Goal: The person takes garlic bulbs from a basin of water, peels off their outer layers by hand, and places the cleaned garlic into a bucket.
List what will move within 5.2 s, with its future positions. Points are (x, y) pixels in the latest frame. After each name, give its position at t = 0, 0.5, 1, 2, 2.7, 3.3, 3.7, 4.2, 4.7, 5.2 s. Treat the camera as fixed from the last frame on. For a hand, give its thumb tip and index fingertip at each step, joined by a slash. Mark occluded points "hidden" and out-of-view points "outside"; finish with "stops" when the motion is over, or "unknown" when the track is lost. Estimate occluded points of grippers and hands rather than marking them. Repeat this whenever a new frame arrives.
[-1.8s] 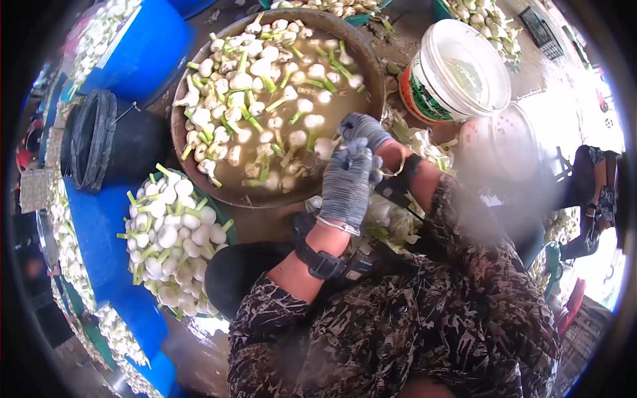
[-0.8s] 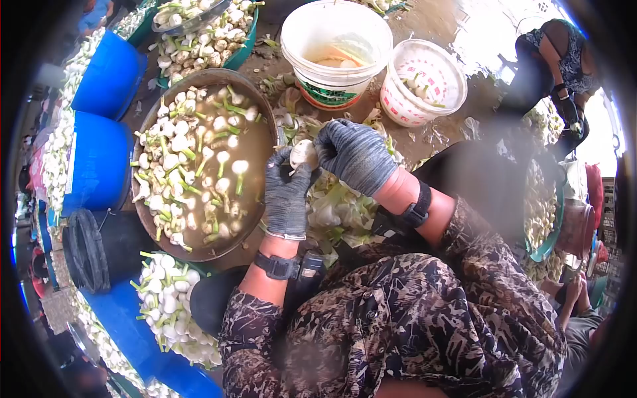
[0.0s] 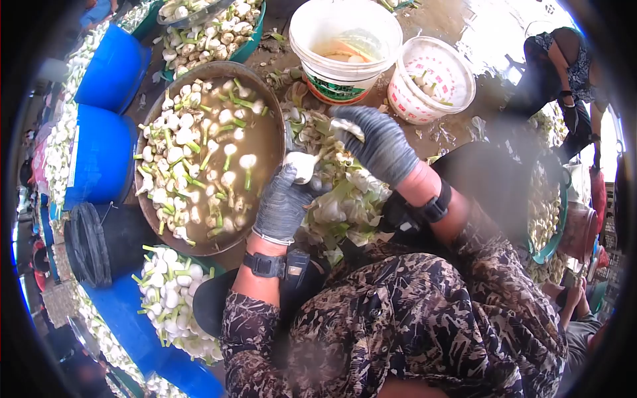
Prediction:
white garlic bulb with stalk: (301, 166) (310, 177) (323, 172) hidden hidden hidden hidden hidden hidden hidden
white garlic bulb with stalk: (248, 162) (248, 162) (248, 162) (248, 162) (234, 156) (308, 142) (307, 146) (295, 164) (311, 179) (310, 167)
left hand: (291, 167)/(304, 157) (324, 188)/(320, 164) (325, 183)/(321, 149) (273, 174)/(276, 161) (220, 177)/(239, 173) (311, 151)/(299, 135) (310, 156)/(299, 135) (274, 169)/(295, 152) (322, 192)/(311, 157) (323, 186)/(304, 151)
right hand: (341, 130)/(339, 116) (325, 164)/(328, 158) (334, 161)/(334, 156) (292, 113)/(296, 102) (243, 169)/(231, 134) (339, 139)/(342, 131) (331, 140)/(333, 137) (319, 159)/(312, 145) (325, 167)/(327, 161) (325, 153)/(328, 146)

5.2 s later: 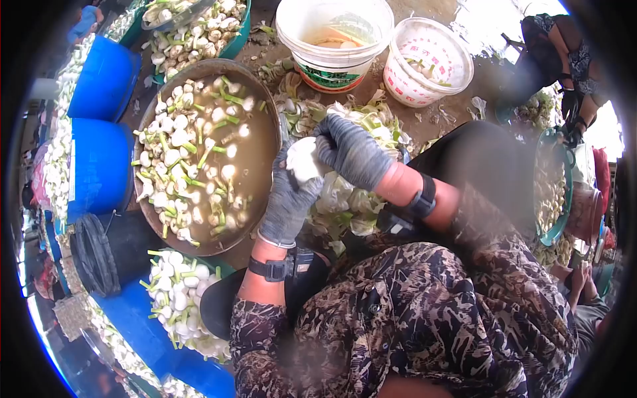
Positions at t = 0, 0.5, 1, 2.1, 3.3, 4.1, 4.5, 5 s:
white garlic bulb with stalk: (306, 159) (309, 172) (285, 81) hidden hidden hidden hidden hidden
white garlic bulb with stalk: hidden hidden hidden (201, 166) (282, 147) (303, 160) (291, 151) (264, 173)
left hand: (321, 178)/(299, 143) (311, 184)/(316, 157) (296, 162)/(278, 143) (207, 182)/(223, 171) (265, 156)/(276, 137) (325, 175)/(304, 138) (305, 168)/(289, 139) (247, 163)/(251, 151)
right hand: (321, 144)/(322, 136) (349, 112)/(351, 110) (306, 88)/(301, 98) (234, 173)/(235, 169) (325, 103)/(324, 90) (308, 142)/(312, 134) (305, 160)/(306, 149) (338, 163)/(342, 141)

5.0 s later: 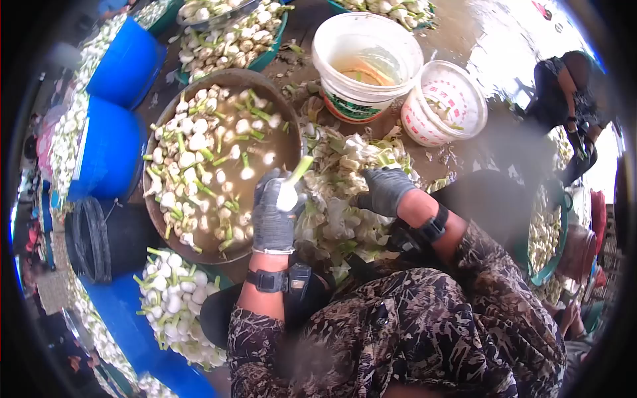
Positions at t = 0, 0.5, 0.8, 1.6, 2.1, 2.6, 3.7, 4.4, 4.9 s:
white garlic bulb with stalk: (269, 158) (269, 158) (278, 160) (313, 167) (319, 170) (313, 185) (292, 185) hidden hidden
white garlic bulb with stalk: (247, 173) (247, 173) (247, 173) (247, 173) (247, 173) (247, 173) (247, 173) (247, 173) (260, 163)
left hand: (274, 183)/(278, 172) (276, 189)/(267, 175) (263, 191)/(258, 178) (316, 175)/(304, 160) (316, 180)/(311, 157) (320, 190)/(317, 170) (281, 175)/(296, 173) (275, 189)/(273, 176) (244, 188)/(250, 184)
right hand: (357, 195)/(363, 174) (318, 76)/(323, 66) (266, 168)/(259, 162) (333, 159)/(336, 150) (365, 139)/(373, 137) (332, 181)/(333, 172) (342, 221)/(342, 210) (268, 142)/(259, 121) (261, 178)/(251, 155)

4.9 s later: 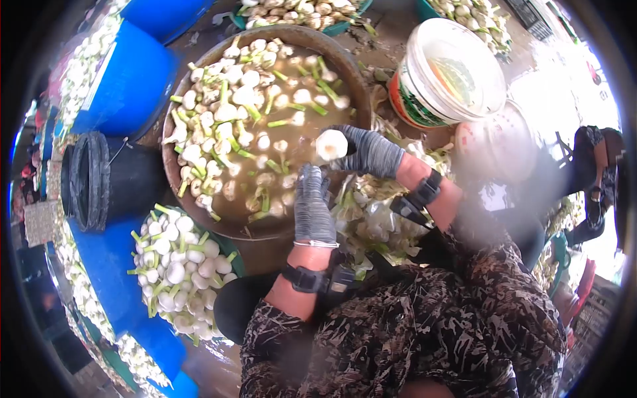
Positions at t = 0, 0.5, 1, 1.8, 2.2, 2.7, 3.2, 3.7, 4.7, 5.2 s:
white garlic bulb with stalk: (331, 145) (398, 171) (407, 181) (415, 204) (407, 191) (412, 195) (438, 118) hidden hidden hidden
left hand: (311, 170)/(311, 165) (400, 177)/(388, 160) (404, 188)/(407, 163) (429, 223)/(425, 180) (416, 211)/(416, 169) (423, 207)/(417, 176) (397, 192)/(382, 154) (359, 178)/(349, 157) (415, 189)/(408, 168) (386, 193)/(386, 162)
right hand: (333, 164)/(325, 133) (425, 180)/(429, 171) (461, 147)/(461, 145) (431, 200)/(429, 192) (427, 198)/(426, 188) (431, 190)/(438, 184) (460, 114)/(447, 124) (333, 113)/(325, 104) (433, 186)/(438, 182) (454, 153)/(456, 148)

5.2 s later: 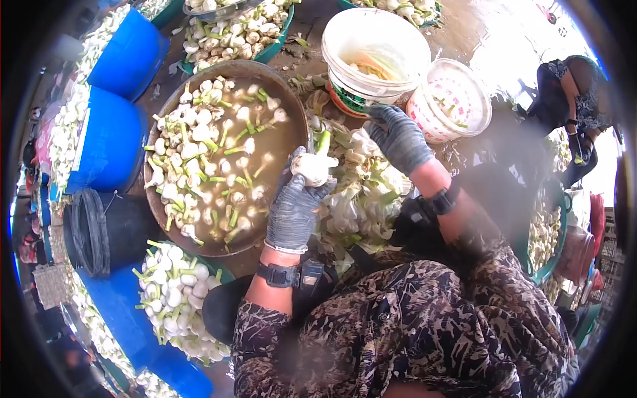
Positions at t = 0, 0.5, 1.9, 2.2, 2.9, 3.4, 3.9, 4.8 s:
white garlic bulb with stalk: (314, 168) (323, 178) (323, 177) (324, 184) (328, 182) (333, 180) (329, 168) (324, 185)
left hand: (297, 176)/(299, 151) (325, 183)/(332, 165) (338, 196)/(315, 156) (338, 194)/(318, 158) (336, 191)/(328, 157) (321, 174)/(313, 155) (331, 183)/(317, 156) (342, 196)/(330, 180)
right hand: (372, 123)/(375, 119) (345, 174)/(345, 164) (376, 120)/(378, 111) (345, 184)/(340, 169) (344, 173)/(347, 164) (348, 189)/(342, 181) (343, 163)/(350, 160) (345, 180)/(345, 173)

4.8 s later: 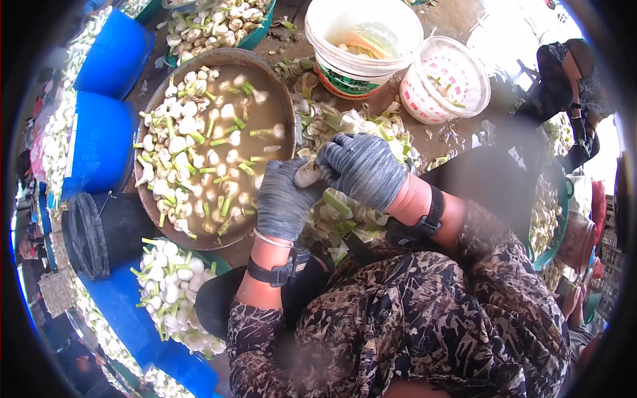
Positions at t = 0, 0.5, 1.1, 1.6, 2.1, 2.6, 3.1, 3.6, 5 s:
white garlic bulb with stalk: (309, 174) (314, 173) (312, 109) hidden hidden hidden hidden hidden hidden
white garlic bulb with stalk: hidden hidden hidden hidden (276, 145) (316, 147) (302, 163) (319, 164) hidden
left hand: (328, 184)/(315, 168) (325, 184)/(313, 162) (313, 169)/(305, 148) (268, 165)/(267, 149) (278, 153)/(279, 140) (317, 153)/(304, 139) (294, 166)/(303, 143) (330, 182)/(318, 148) (265, 176)/(264, 158)
right hand: (330, 167)/(330, 161) (327, 160)/(332, 155) (333, 128)/(335, 141) (270, 145)/(262, 138) (273, 128)/(267, 136) (338, 140)/(342, 137) (336, 133)/(331, 122) (330, 151)/(336, 145) (260, 172)/(256, 167)

